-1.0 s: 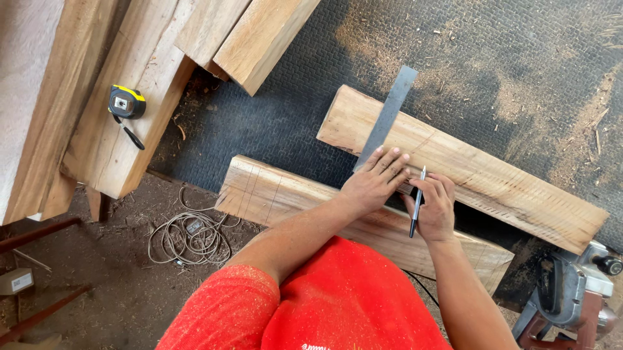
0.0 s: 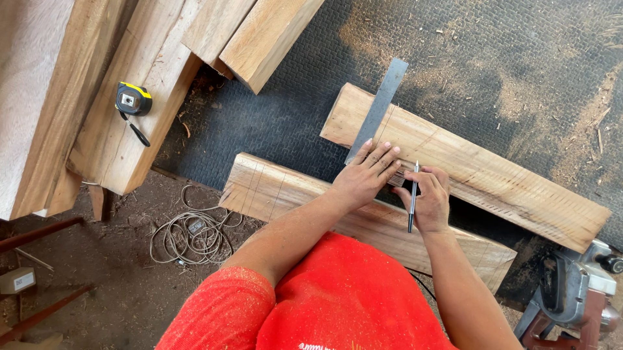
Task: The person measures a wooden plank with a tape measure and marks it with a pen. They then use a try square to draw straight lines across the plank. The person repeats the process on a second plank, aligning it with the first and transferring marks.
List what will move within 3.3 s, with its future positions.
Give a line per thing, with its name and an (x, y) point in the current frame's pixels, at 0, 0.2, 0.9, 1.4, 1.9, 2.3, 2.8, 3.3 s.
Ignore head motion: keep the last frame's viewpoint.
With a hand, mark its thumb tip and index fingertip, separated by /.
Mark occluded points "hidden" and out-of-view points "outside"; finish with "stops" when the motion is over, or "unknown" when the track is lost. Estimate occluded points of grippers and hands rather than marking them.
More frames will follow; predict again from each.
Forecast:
black and silver pen: (413, 197) (413, 197) (414, 197) (415, 197) (415, 197) (432, 178) (378, 129) (375, 132)
right hand: (395, 191)/(408, 177) (395, 191)/(408, 177) (395, 190)/(408, 176) (395, 190)/(409, 176) (394, 189)/(408, 176) (409, 163)/(407, 149) (364, 139)/(365, 137) (363, 137)/(364, 136)

